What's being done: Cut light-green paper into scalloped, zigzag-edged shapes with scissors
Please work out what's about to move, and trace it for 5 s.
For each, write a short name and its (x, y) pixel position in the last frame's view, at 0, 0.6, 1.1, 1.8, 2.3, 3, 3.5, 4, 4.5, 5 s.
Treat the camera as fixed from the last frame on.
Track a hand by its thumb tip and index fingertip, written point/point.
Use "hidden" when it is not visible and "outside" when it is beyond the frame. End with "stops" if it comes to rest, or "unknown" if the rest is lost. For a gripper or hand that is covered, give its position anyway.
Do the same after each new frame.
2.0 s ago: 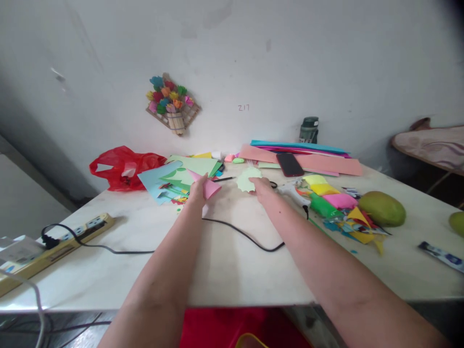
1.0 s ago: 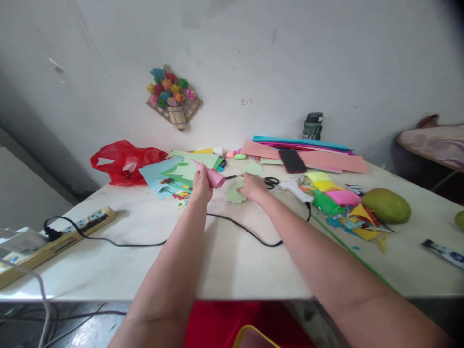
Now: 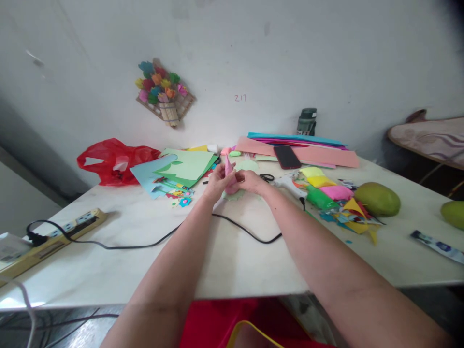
left hand: (235, 173)/(232, 167) (237, 176)/(234, 168) (220, 171)/(219, 168) (228, 179)/(226, 168) (233, 176)/(231, 169) (234, 175)/(231, 170) (236, 184)/(232, 172) stops
right hand: (232, 188)/(230, 183) (233, 188)/(230, 183) (231, 188)/(230, 181) (232, 188)/(228, 181) (232, 188)/(229, 183) (234, 190)/(230, 184) (231, 191)/(231, 184) (237, 190)/(231, 181) (251, 171)/(248, 169) (232, 178)/(232, 176)

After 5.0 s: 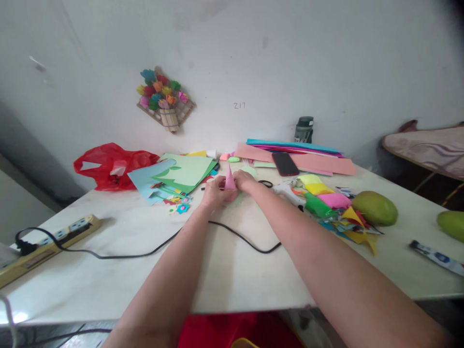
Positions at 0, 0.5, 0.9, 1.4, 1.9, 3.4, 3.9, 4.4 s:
black pen: (239, 177) (235, 176) (246, 161) (255, 169) (247, 173) stops
right hand: (231, 184)/(231, 183) (239, 182)/(237, 177) (243, 180)/(243, 176) (243, 174)/(241, 179) (236, 178)/(236, 184) stops

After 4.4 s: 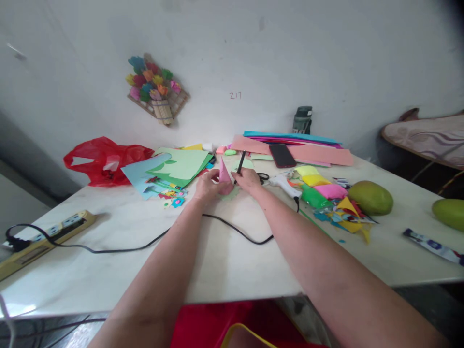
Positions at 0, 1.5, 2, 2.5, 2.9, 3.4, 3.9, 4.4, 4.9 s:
black pen: (240, 164) (243, 171) (244, 169) (246, 168) (244, 175) (233, 177) (231, 180) stops
right hand: (232, 173)/(234, 175) (233, 182)/(233, 184) (235, 181)/(236, 182) (238, 177)/(239, 178) (236, 183)/(235, 183) (226, 188)/(222, 187) (228, 188)/(220, 188) (227, 189)/(222, 188) (227, 191)/(224, 189)

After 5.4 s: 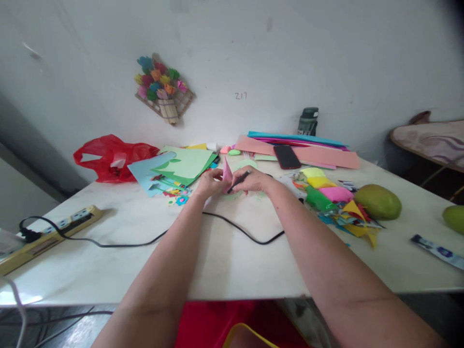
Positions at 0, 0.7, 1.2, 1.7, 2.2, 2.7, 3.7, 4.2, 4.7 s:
black pen: (239, 181) (254, 166) (238, 157) (222, 165) (219, 166) (217, 167) (226, 158) (236, 160) (243, 162)
right hand: (234, 191)/(232, 189) (247, 173)/(247, 172) (229, 161)/(232, 167) (219, 173)/(219, 173) (220, 176)/(221, 175) (216, 179)/(219, 176) (219, 171)/(222, 172) (229, 166)/(233, 169) (236, 166)/(242, 169)

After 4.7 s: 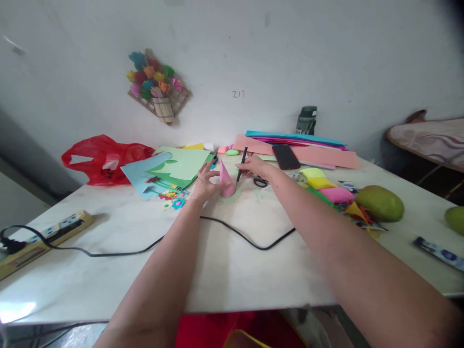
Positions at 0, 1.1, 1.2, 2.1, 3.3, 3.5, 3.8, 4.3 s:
pink paper cone: (225, 182) (217, 176) (217, 175) (226, 172) (209, 172) (210, 172) (209, 171) (217, 176)
light-green scalloped paper cutout: (231, 199) (231, 199) (231, 199) (231, 199) (225, 195) (225, 195) (228, 188) (238, 166)
black pen: (242, 163) (245, 177) hidden hidden (229, 169) stops
left hand: (227, 184)/(222, 178) (209, 167)/(209, 169) (211, 167)/(212, 170) (210, 168)/(196, 160) (222, 182)/(206, 162) (221, 181)/(208, 164) (220, 180)/(206, 163) (227, 186)/(219, 174)
right hand: (235, 167)/(241, 170) (240, 167)/(241, 171) (223, 171)/(229, 178) (236, 165)/(234, 167) (229, 192)/(236, 188) (229, 191)/(233, 189) (231, 181)/(232, 175) (245, 166)/(250, 164)

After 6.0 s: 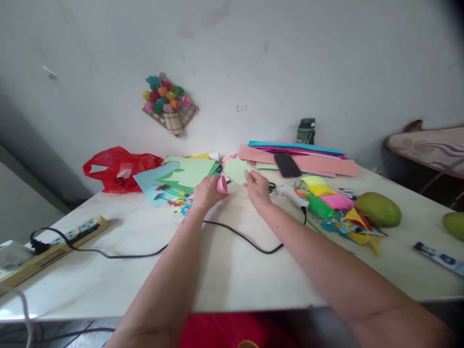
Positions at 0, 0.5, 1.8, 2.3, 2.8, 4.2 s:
light-green scalloped paper cutout: (236, 171) (236, 176) (233, 188) (234, 192) stops
left hand: (229, 195)/(221, 179) (225, 175)/(223, 174) (230, 189)/(229, 183) (226, 191)/(229, 186) (227, 192)/(229, 187) (234, 186)/(232, 193)
right hand: (245, 173)/(241, 180) (245, 173)/(249, 178) (239, 188)/(238, 185) (244, 180)/(237, 186) (236, 185)/(236, 187) (236, 187)/(239, 191)

